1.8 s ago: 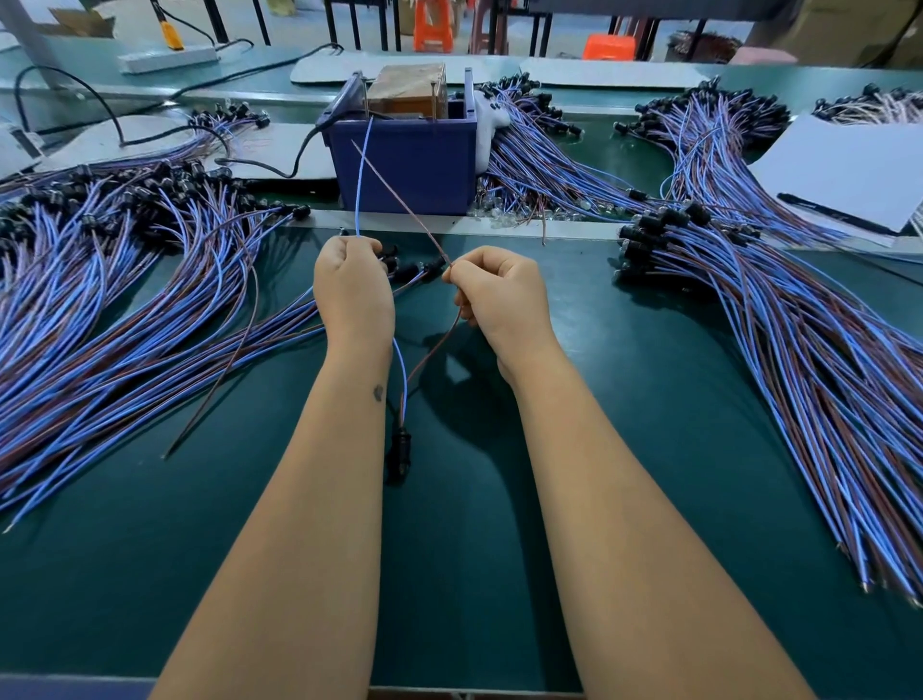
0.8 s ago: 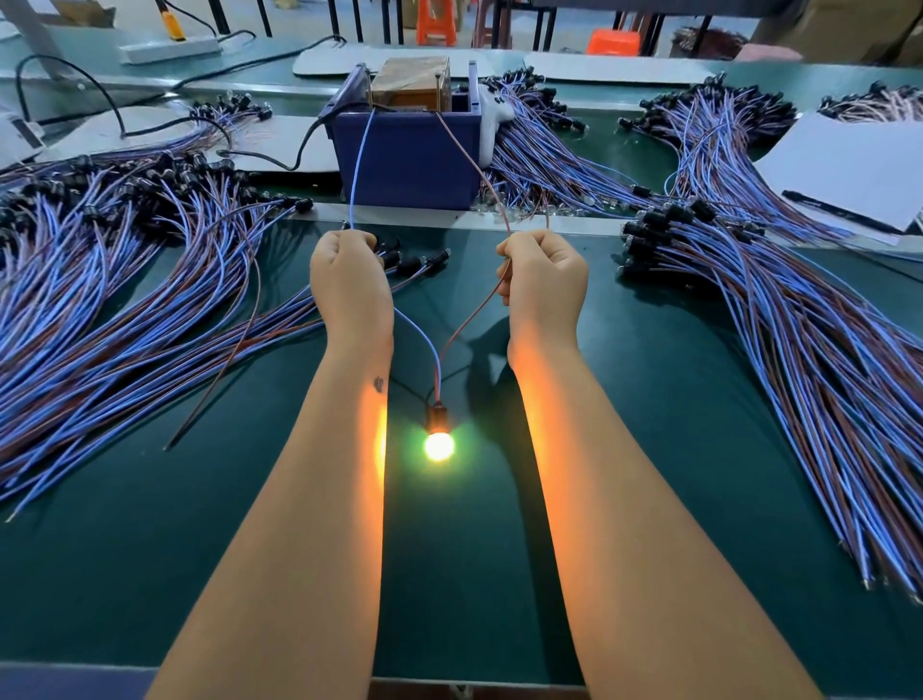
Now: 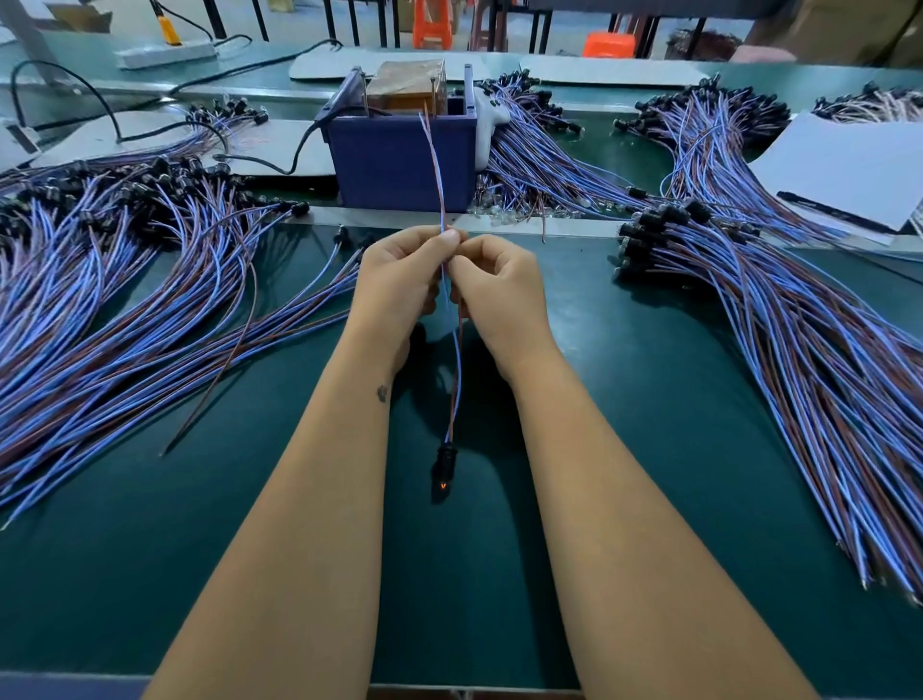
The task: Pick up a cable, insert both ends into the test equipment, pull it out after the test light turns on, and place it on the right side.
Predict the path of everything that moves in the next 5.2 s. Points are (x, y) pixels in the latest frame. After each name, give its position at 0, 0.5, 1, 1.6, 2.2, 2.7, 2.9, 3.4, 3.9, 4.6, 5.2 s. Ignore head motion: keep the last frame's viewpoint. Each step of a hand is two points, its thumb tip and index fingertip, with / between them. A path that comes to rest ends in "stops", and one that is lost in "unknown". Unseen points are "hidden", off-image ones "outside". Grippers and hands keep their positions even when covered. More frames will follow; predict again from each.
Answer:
blue and brown cable with lamp socket: (448, 289) (456, 222) (543, 297) (789, 382) hidden hidden hidden hidden hidden hidden hidden
blue and brown cable with lamp socket: hidden hidden (284, 335) (284, 335) (284, 335) (284, 335) (269, 329) (302, 293) (496, 234) (457, 292) (463, 296)
left hand: (451, 239)/(467, 243) (408, 206)/(427, 221) (531, 303)/(553, 298) (738, 417)/(799, 391) (439, 289)/(413, 258) (405, 266)/(409, 238) (412, 268)/(426, 260) (405, 192)/(437, 188) (530, 311)/(528, 395) (442, 243)/(464, 246) (407, 256)/(434, 247)
right hand: (449, 264)/(448, 272) (483, 238)/(482, 257) (593, 243)/(582, 221) (796, 289)/(760, 270) (479, 262)/(457, 256) (470, 277)/(447, 277) (472, 274)/(448, 274) (476, 227)/(436, 259) (499, 241)/(497, 231) (443, 269)/(437, 266) (465, 261)/(453, 264)

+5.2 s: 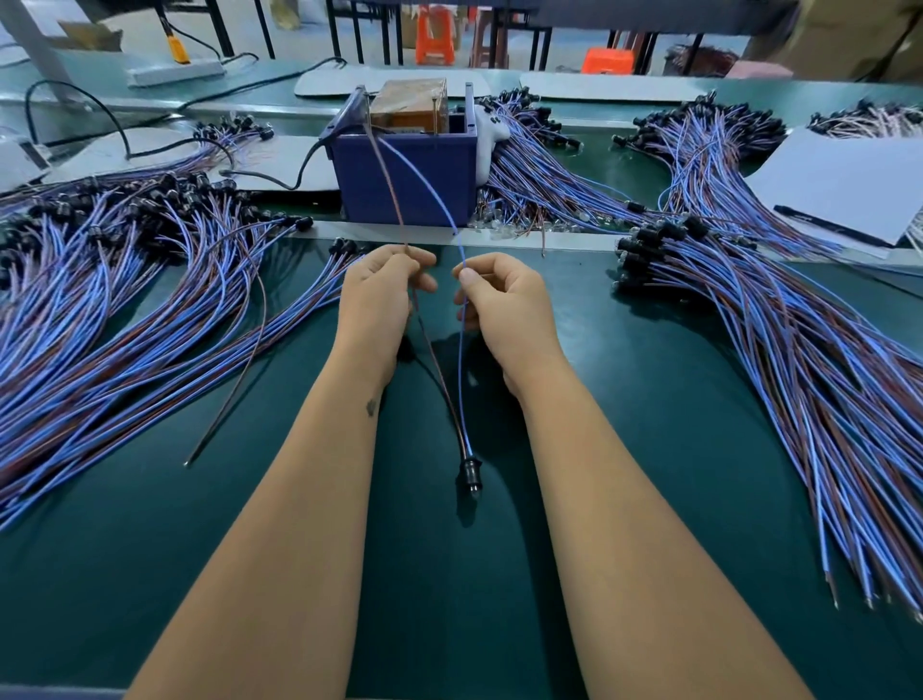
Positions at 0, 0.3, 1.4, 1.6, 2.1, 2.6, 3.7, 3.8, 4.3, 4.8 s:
blue and brown cable with lamp socket: (463, 310) (479, 301) (484, 286) (482, 287) (481, 288) (480, 289) (444, 309) (431, 301) (458, 242) (571, 326)
left hand: (409, 270)/(435, 262) (397, 249)/(424, 246) (366, 258)/(388, 227) (364, 258)/(393, 230) (360, 255)/(386, 225) (360, 256)/(388, 236) (423, 247)/(439, 249) (397, 237)/(412, 238) (390, 244)/(404, 266) (561, 340)/(557, 356)
right hand: (465, 275)/(454, 278) (484, 264)/(472, 266) (490, 254)/(480, 249) (488, 252)/(476, 249) (486, 252)/(474, 249) (486, 251)/(474, 246) (429, 275)/(426, 289) (417, 288)/(424, 309) (512, 246)/(500, 240) (590, 275)/(563, 233)

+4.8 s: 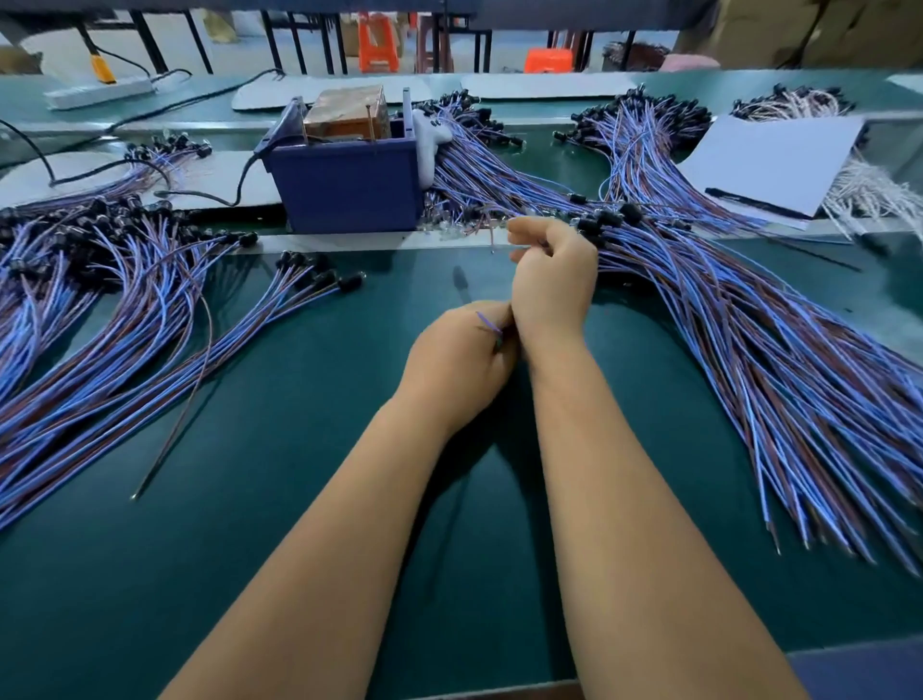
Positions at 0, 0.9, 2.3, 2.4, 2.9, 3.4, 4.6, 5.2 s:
blue and brown cable with lamp socket: (202, 361) (202, 361) (444, 286) (441, 291) (442, 309) (408, 318) (426, 314) (426, 314)
left hand: (512, 333)/(509, 348) (548, 323)/(550, 339) (481, 301)/(471, 376) (486, 316)/(479, 389) (392, 266)/(408, 287) (371, 268)/(395, 267) (325, 261)/(340, 274) (325, 263)/(348, 260)
right hand: (535, 267)/(505, 229) (534, 240)/(513, 227) (435, 256)/(416, 261) (432, 260)/(425, 252) (420, 276)/(418, 263) (423, 273)/(418, 278) (430, 263)/(420, 270) (428, 264)/(418, 270)

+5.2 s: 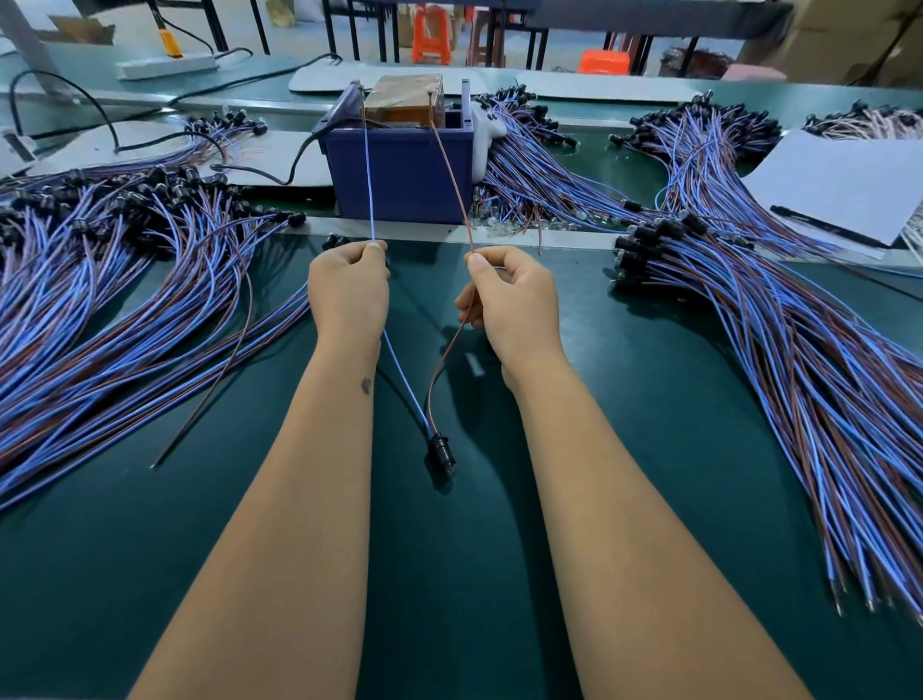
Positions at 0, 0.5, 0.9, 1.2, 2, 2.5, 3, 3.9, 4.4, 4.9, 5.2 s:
blue and brown cable with lamp socket: (470, 310) (469, 311) (419, 311) (431, 298) (553, 334) (769, 386) hidden hidden hidden hidden hidden
blue and brown cable with lamp socket: hidden hidden hidden hidden (245, 348) (245, 348) (245, 348) (267, 321) (497, 290) (510, 296) (470, 289)
left hand: (372, 250)/(396, 248) (373, 246)/(387, 259) (409, 249)/(432, 243) (415, 249)/(433, 249) (555, 326)/(547, 340) (769, 442)/(775, 391) (593, 338)/(627, 348) (384, 241)/(404, 222) (537, 331)/(507, 394) (416, 248)/(445, 249) (410, 232)/(437, 227)
right hand: (477, 259)/(466, 265) (476, 259)/(466, 264) (455, 263)/(447, 267) (430, 278)/(425, 295) (591, 245)/(574, 224) (740, 263)/(698, 253) (619, 253)/(612, 245) (455, 278)/(434, 280) (492, 251)/(473, 252) (499, 253)/(486, 253) (462, 275)/(453, 284)

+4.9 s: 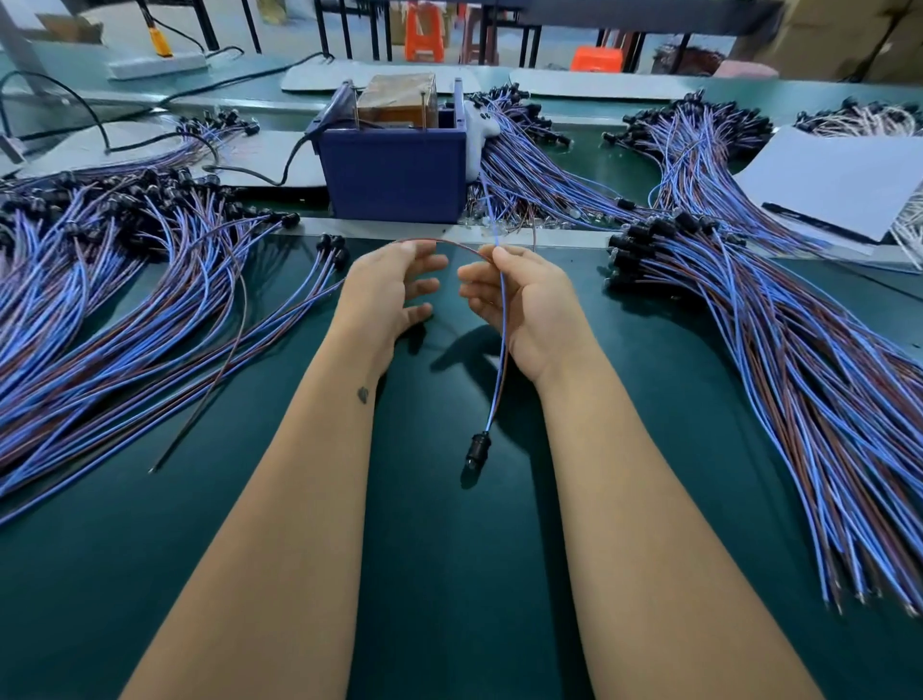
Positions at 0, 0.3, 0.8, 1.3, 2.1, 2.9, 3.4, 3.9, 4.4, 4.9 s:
blue and brown cable with lamp socket: (503, 296) (464, 289) (492, 300) (481, 299) (476, 299) (475, 296) (477, 297) (484, 294) (480, 299) (477, 300)
left hand: (409, 249)/(439, 249) (403, 233)/(431, 228) (385, 247)/(415, 246) (355, 245)/(366, 224) (337, 235)/(339, 216) (336, 234)/(342, 213) (337, 234)/(344, 213) (338, 230)/(343, 211) (338, 234)/(344, 213) (340, 235)/(349, 218)
right hand: (493, 253)/(480, 253) (456, 276)/(447, 285) (486, 260)/(472, 264) (476, 260)/(462, 267) (476, 260)/(461, 269) (474, 258)/(461, 268) (478, 262)/(467, 272) (487, 267)/(475, 271) (481, 266)/(466, 269) (477, 264)/(462, 268)

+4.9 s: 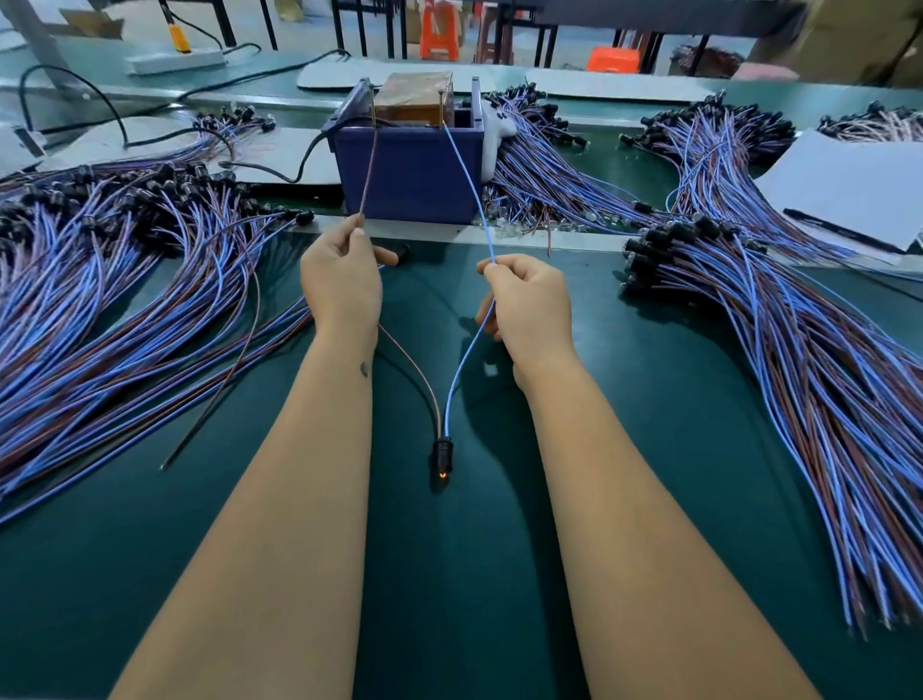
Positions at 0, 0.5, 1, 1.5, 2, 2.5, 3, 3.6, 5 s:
blue and brown cable with lamp socket: (492, 303) (463, 298) (432, 276) (459, 251) (523, 322) (668, 358) hidden hidden hidden
small bunch of blue and brown cables: (215, 355) (215, 355) (215, 355) (215, 355) (215, 355) (215, 355) (215, 355) (244, 345) (240, 350)
left hand: (354, 234)/(364, 216) (441, 240)/(459, 243) (379, 218)/(396, 226) (361, 234)/(381, 253) (505, 280)/(505, 304) (650, 367)/(670, 366) (584, 328)/(623, 316) (371, 280)/(370, 262) (416, 222)/(417, 198)
right hand: (492, 266)/(477, 270) (451, 274)/(441, 279) (420, 314)/(445, 295) (517, 240)/(509, 239) (576, 264)/(558, 234) (694, 264)/(657, 238) (697, 266)/(674, 249) (465, 294)/(446, 284) (459, 273)/(436, 282)

